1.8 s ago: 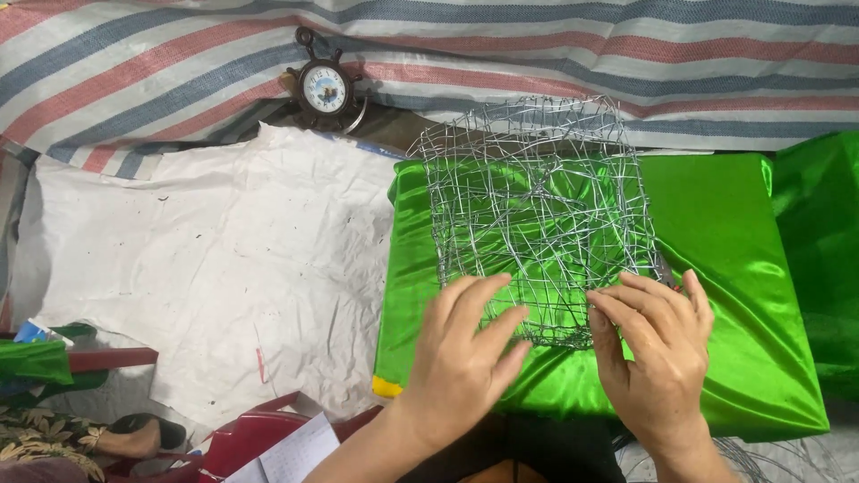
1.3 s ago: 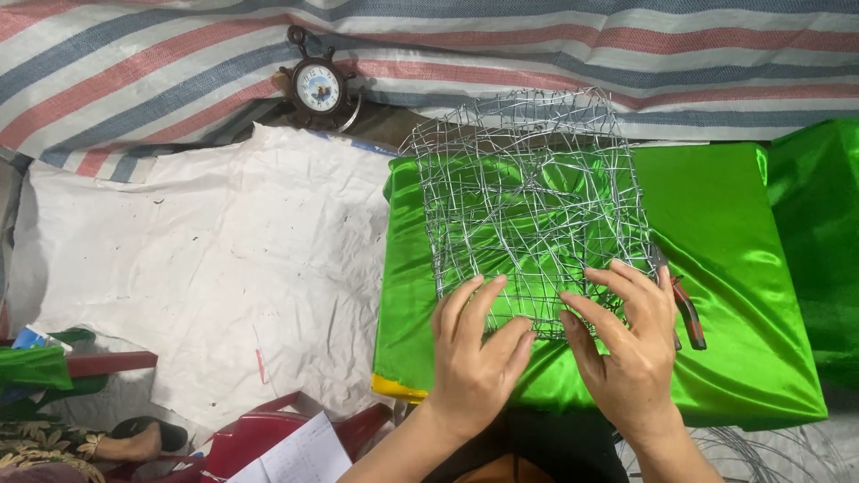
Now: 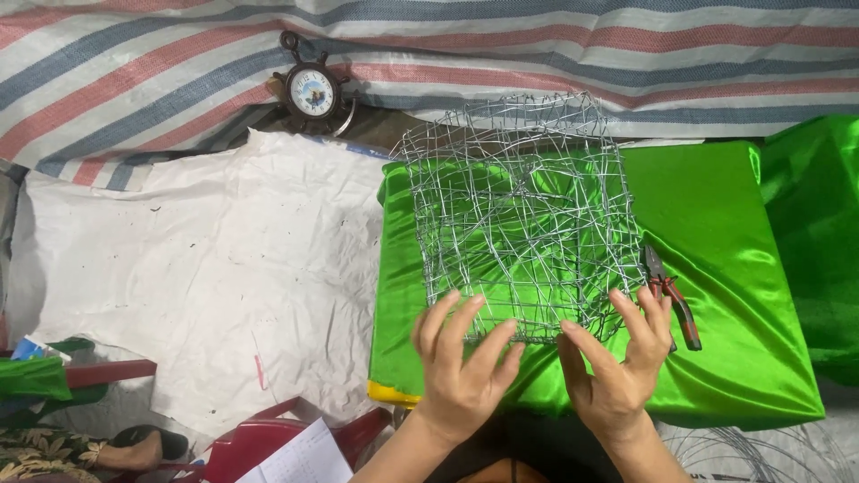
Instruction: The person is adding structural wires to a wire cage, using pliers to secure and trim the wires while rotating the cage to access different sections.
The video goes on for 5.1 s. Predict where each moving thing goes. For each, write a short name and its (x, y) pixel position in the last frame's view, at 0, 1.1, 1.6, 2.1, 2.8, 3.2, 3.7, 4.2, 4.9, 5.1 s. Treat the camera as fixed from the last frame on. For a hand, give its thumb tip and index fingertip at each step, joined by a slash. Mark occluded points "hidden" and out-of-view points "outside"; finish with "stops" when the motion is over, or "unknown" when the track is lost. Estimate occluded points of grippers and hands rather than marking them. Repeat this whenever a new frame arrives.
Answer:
left hand: (523, 342)/(510, 324) (508, 353)/(489, 324) (495, 351)/(470, 308) (482, 338)/(438, 284) (458, 317)/(429, 277) (469, 327)/(440, 285) (496, 350)/(472, 313) (505, 345)/(482, 309) (502, 341)/(473, 305) (506, 338)/(478, 297)
right hand: (558, 331)/(564, 324) (535, 343)/(546, 324) (578, 330)/(596, 300) (588, 324)/(625, 281) (600, 317)/(623, 267) (608, 313)/(627, 271) (600, 316)/(632, 267) (501, 350)/(518, 302) (498, 358)/(508, 303) (497, 352)/(511, 302)

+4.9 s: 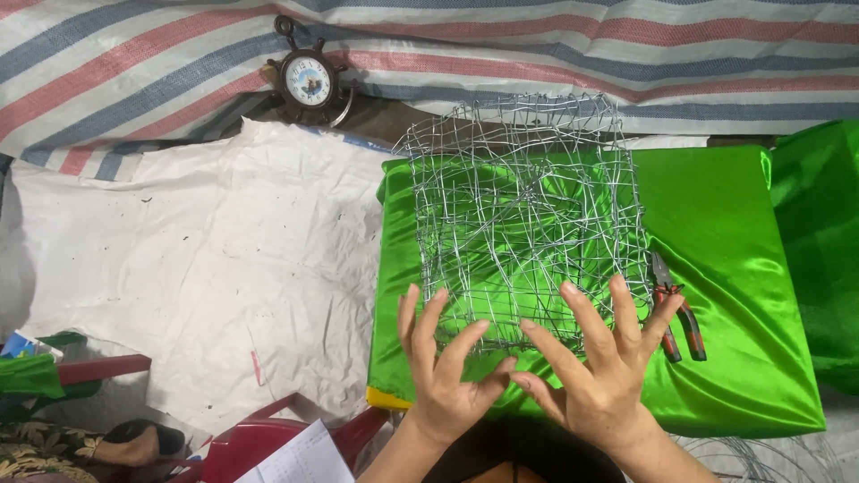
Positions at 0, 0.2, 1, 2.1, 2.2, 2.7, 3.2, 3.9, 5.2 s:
left hand: (514, 362)/(484, 324) (519, 360)/(488, 315) (509, 347)/(491, 307) (505, 350)/(499, 314) (504, 350)/(500, 313) (507, 350)/(500, 316) (498, 353)/(501, 322) (503, 355)/(494, 330) (504, 312)/(490, 292)
right hand: (510, 380)/(520, 322) (508, 373)/(523, 321) (513, 358)/(510, 323) (503, 349)/(504, 327) (503, 351)/(504, 328) (507, 350)/(506, 333) (513, 346)/(505, 332) (527, 346)/(527, 333) (503, 339)/(510, 340)

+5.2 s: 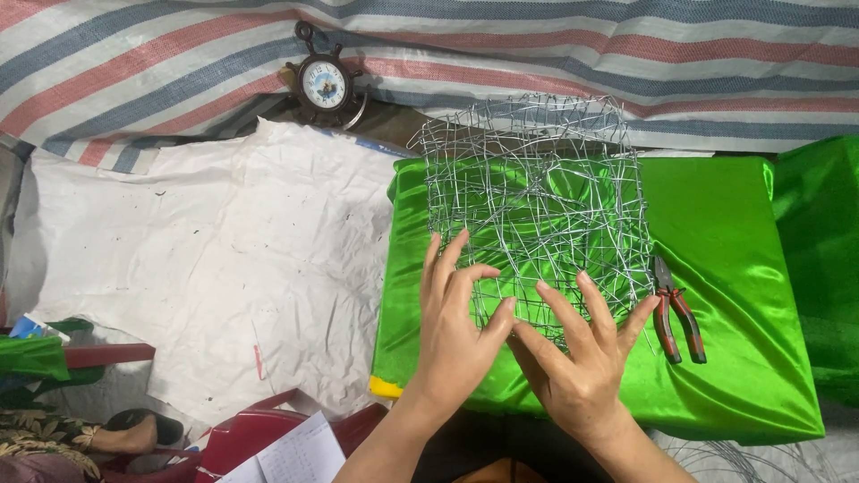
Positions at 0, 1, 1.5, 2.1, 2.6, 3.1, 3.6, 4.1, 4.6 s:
red and black handled pliers: (671, 306) (671, 306) (671, 306) (671, 306) (671, 306) (670, 313) (674, 305) (712, 316) (741, 361)
left hand: (510, 299)/(497, 280) (521, 343)/(492, 321) (513, 335)/(496, 327) (417, 301)/(395, 253) (446, 259)/(414, 225) (461, 277)/(424, 240) (432, 341)/(412, 295) (650, 400)/(664, 390) (613, 367)/(617, 374)
right hand: (507, 326)/(515, 327) (511, 342)/(514, 345) (508, 329)/(507, 349) (646, 334)/(690, 299) (645, 319)/(638, 273) (674, 324)/(688, 316) (672, 325)/(697, 304) (722, 327)/(700, 315) (741, 386)/(743, 367)

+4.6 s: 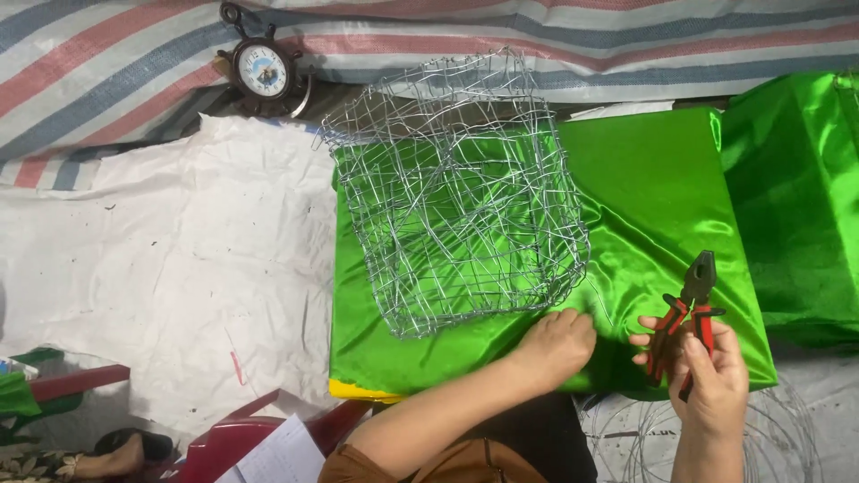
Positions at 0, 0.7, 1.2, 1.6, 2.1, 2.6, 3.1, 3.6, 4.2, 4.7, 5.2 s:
red and black handled pliers: (689, 317) (672, 317) (695, 303) (675, 257) (691, 251) (690, 251) (625, 266) (619, 269) (608, 278) (588, 294) (588, 294)
short thin wire piece: (597, 302) (597, 302) (597, 302) (597, 302) (597, 279) hidden hidden hidden hidden (403, 281) (401, 298)
left hand: (571, 335)/(576, 341) (582, 319)/(589, 308) (568, 342)/(602, 311) (563, 347)/(603, 320) (583, 316)/(606, 296) (599, 304)/(611, 301) (541, 391)/(542, 386) (436, 343)/(420, 308) (411, 288)/(413, 258) (414, 265)/(422, 255) (415, 262)/(417, 261)
right hand: (690, 341)/(692, 322) (669, 344)/(663, 316) (675, 325)/(682, 316) (651, 268)/(661, 267) (669, 261)/(678, 260) (669, 263)/(679, 263) (615, 290)/(636, 285) (609, 296)/(631, 282) (500, 337)/(509, 322) (426, 277)/(443, 278) (435, 272)/(456, 295)

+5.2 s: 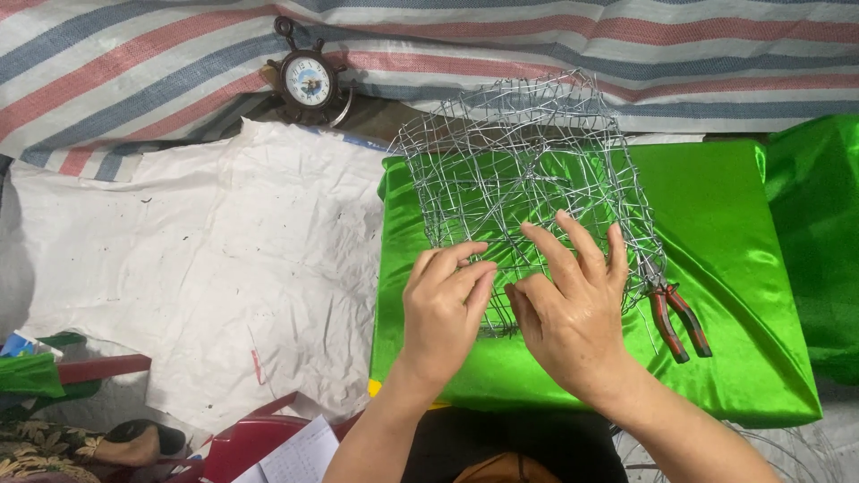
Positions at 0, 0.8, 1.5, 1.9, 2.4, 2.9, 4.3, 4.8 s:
short thin wire piece: (502, 293) (499, 303) (496, 307) (499, 309) (505, 316) (511, 317) (526, 323) (524, 323)
left hand: (490, 265)/(492, 264) (490, 270)/(493, 263) (483, 271)/(491, 260) (484, 272)/(492, 260) (484, 273)/(493, 262) (477, 280)/(488, 264) (522, 317)/(522, 320) (523, 312)/(519, 302)
right hand: (509, 275)/(530, 299) (530, 308)/(524, 295) (508, 309)/(513, 305) (513, 323)/(508, 304) (521, 330)/(523, 325) (525, 330)/(527, 318) (524, 340)/(529, 329) (524, 335)/(530, 332)

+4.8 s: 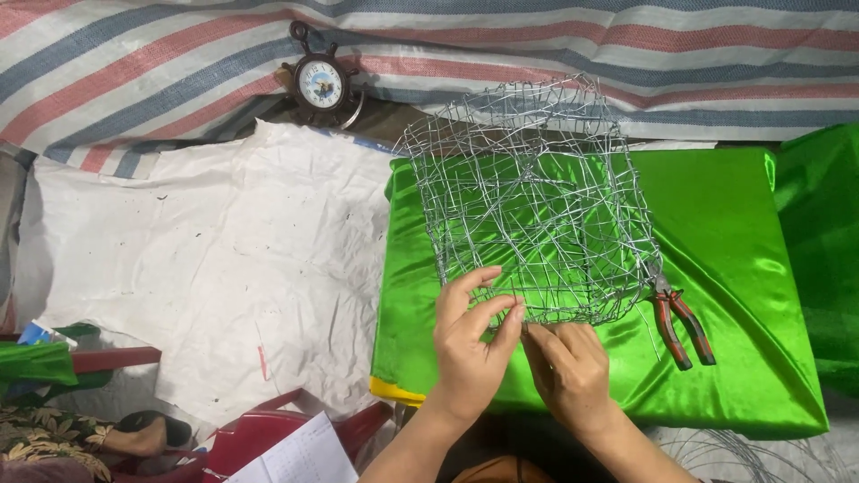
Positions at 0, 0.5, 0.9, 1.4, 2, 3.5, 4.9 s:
short thin wire piece: (522, 319) (519, 323) (524, 322) (535, 320) (511, 296) (530, 323) (488, 273)
left hand: (521, 307)/(518, 298) (518, 301)/(511, 283) (518, 305)/(514, 292) (516, 297)/(521, 279) (481, 268)/(497, 256) (490, 295)/(493, 290) (465, 264)/(472, 254)
right hand: (523, 332)/(529, 330) (518, 337)/(523, 329) (529, 338)/(532, 327) (531, 334)/(541, 316) (507, 310)/(513, 297) (533, 355)/(534, 342) (493, 290)/(491, 293)

